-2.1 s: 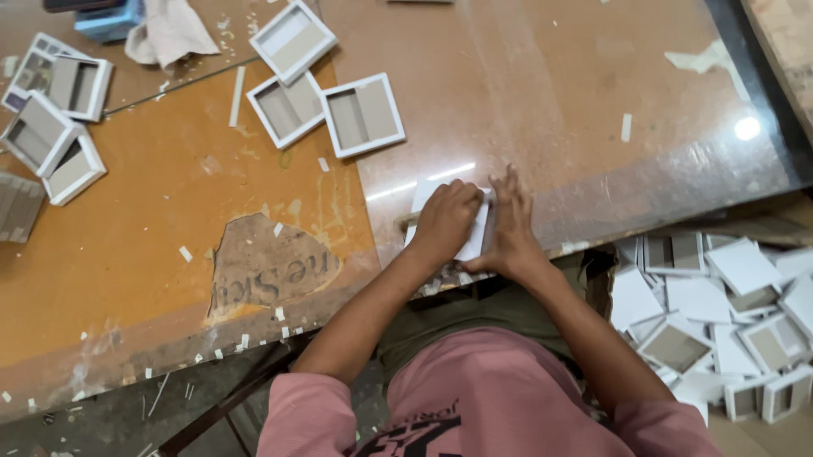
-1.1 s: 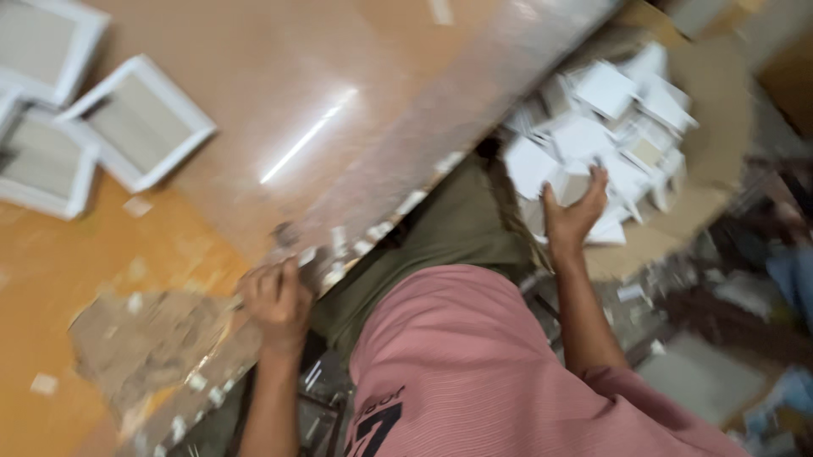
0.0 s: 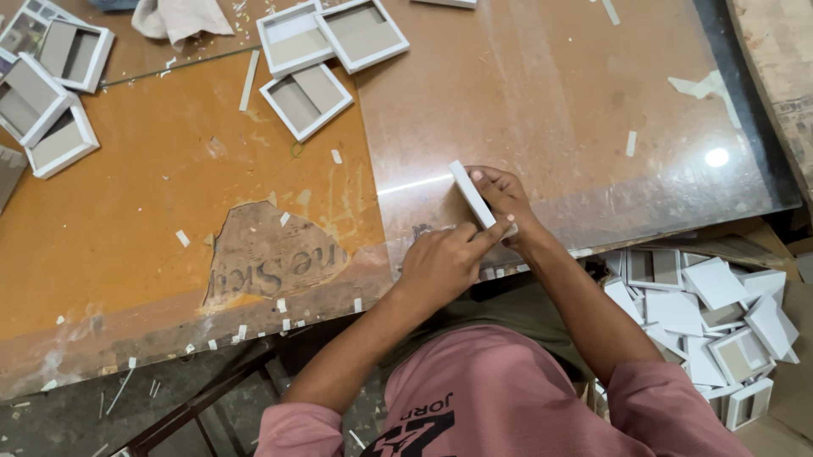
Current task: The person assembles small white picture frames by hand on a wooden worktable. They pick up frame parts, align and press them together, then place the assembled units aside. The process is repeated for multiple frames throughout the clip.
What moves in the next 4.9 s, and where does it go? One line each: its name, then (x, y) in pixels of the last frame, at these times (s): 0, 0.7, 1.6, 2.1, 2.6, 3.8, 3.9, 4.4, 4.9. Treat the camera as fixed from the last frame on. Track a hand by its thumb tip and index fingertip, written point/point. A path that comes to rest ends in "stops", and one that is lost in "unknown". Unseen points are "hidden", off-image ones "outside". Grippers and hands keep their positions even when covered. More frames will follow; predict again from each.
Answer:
white cardboard box frame: (478, 199) (466, 205) (468, 220) (466, 217) (476, 224) (464, 176) (462, 171) (450, 175) (446, 173)
thin stick-like creasing tool: hidden hidden hidden hidden hidden (430, 183) (421, 171) (399, 173) (443, 187)
left hand: (472, 249)/(506, 221) (478, 240)/(507, 210) (448, 227)/(484, 208) (448, 254)/(478, 231) (439, 220)/(446, 191) (455, 175)/(462, 166) (455, 156)/(464, 145) (410, 177)/(411, 176) (487, 206)/(488, 185)
right hand: (477, 170)/(458, 176) (480, 239)/(471, 236) (473, 266)/(451, 254) (466, 268)/(475, 217) (498, 260)/(471, 232) (473, 252)/(520, 181) (464, 237)/(500, 182) (468, 221)/(483, 184) (475, 211)/(507, 180)

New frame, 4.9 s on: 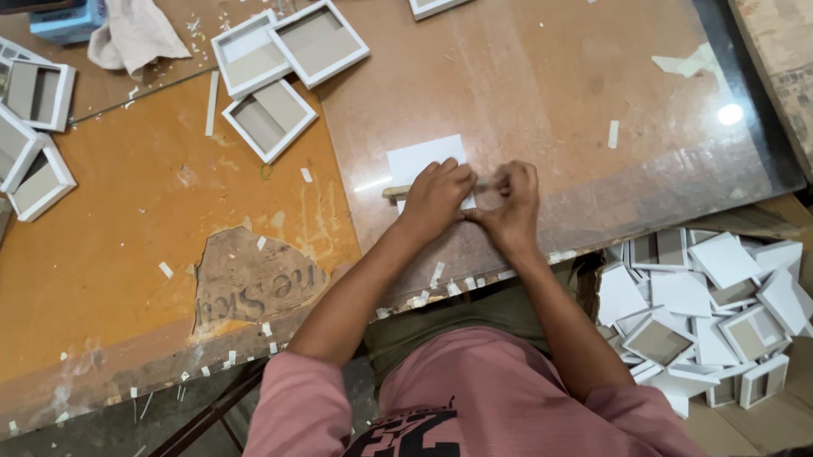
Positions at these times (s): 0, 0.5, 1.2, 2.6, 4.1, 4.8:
white cardboard box frame: (429, 174) (399, 206) (457, 212) hidden hidden hidden
white cardboard box frame: (319, 42) (319, 42) (319, 42) (326, 75) (410, 231) (413, 231)
thin stick-like creasing tool: (426, 189) (385, 243) (382, 293) (364, 297) (414, 266) (387, 253)
left hand: (471, 206)/(471, 185) (427, 253)/(434, 245) (410, 298)/(422, 282) (380, 284)/(376, 270) (419, 278)/(436, 247) (397, 251)/(399, 223)
right hand: (461, 211)/(492, 178) (411, 217)/(406, 178) (426, 209)/(455, 156) (343, 135)/(340, 104) (440, 214)/(406, 212) (427, 269)/(420, 233)

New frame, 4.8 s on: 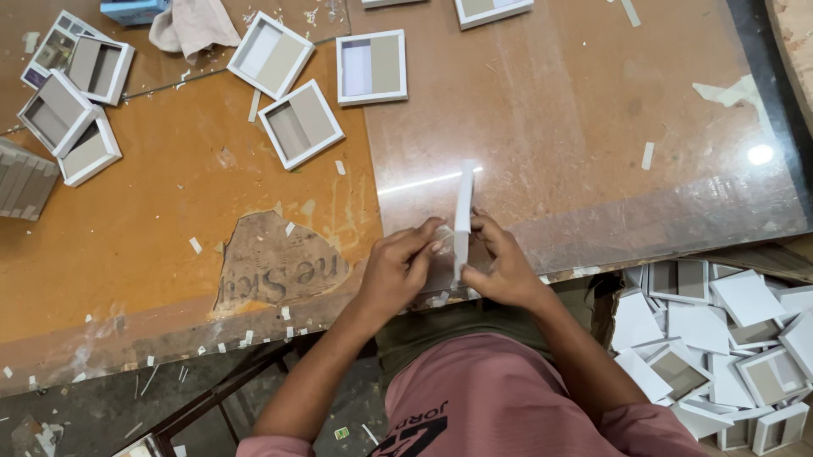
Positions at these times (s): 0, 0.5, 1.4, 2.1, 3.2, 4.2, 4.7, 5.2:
white cardboard box frame: (464, 222) (456, 234) (474, 229) (482, 212) (524, 170) (510, 202) (492, 211) (730, 353)
thin stick-like creasing tool: (426, 248) hidden hidden (448, 238) (455, 160) (470, 202) (445, 233) (384, 253)
left hand: (435, 246)/(440, 219) (447, 265)/(467, 240) (452, 272)/(470, 252) (448, 239)/(473, 224) (487, 158)/(501, 147) (509, 174)/(512, 166) (492, 259)/(503, 250) (419, 225)/(422, 225)
right hand: (463, 268)/(458, 232) (465, 278)/(459, 254) (474, 277)/(461, 255) (488, 267)/(481, 231) (507, 227)/(539, 151) (498, 251)/(539, 165) (505, 261)/(521, 186) (687, 360)/(764, 368)

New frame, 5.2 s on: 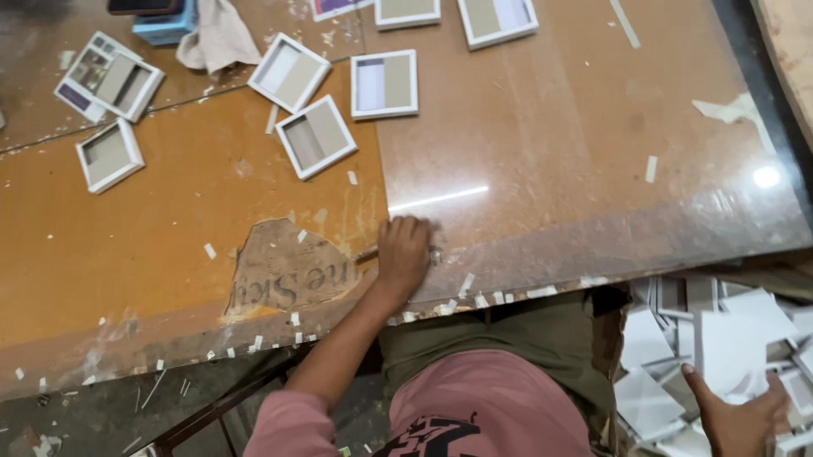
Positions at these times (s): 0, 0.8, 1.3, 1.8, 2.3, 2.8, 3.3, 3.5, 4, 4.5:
white cardboard box frame: (315, 136) (471, 234) (474, 233) (480, 215) (463, 229) (478, 224) (474, 217) (463, 232) (459, 231) (482, 219)
thin stick-like creasing tool: (391, 249) (435, 257) (422, 238) (410, 221) (399, 204) (421, 209) (444, 213) (435, 213) (416, 212) (447, 179)
left hand: (426, 222)/(429, 223) (455, 279)/(463, 274) (483, 274)/(512, 251) (444, 246)/(471, 220) (442, 198)/(449, 163) (465, 259)/(495, 226) (447, 215)/(467, 188) (463, 264)/(493, 239) (424, 194)/(431, 174) (480, 182)/(494, 175)
right hand: (688, 363)/(764, 372) (485, 298)/(459, 221) (515, 268)/(475, 235) (472, 262)/(471, 246) (474, 267)/(476, 233) (476, 266)/(473, 234) (479, 275)/(480, 248) (483, 262)/(479, 241) (480, 254)/(477, 238) (492, 266)/(537, 204)

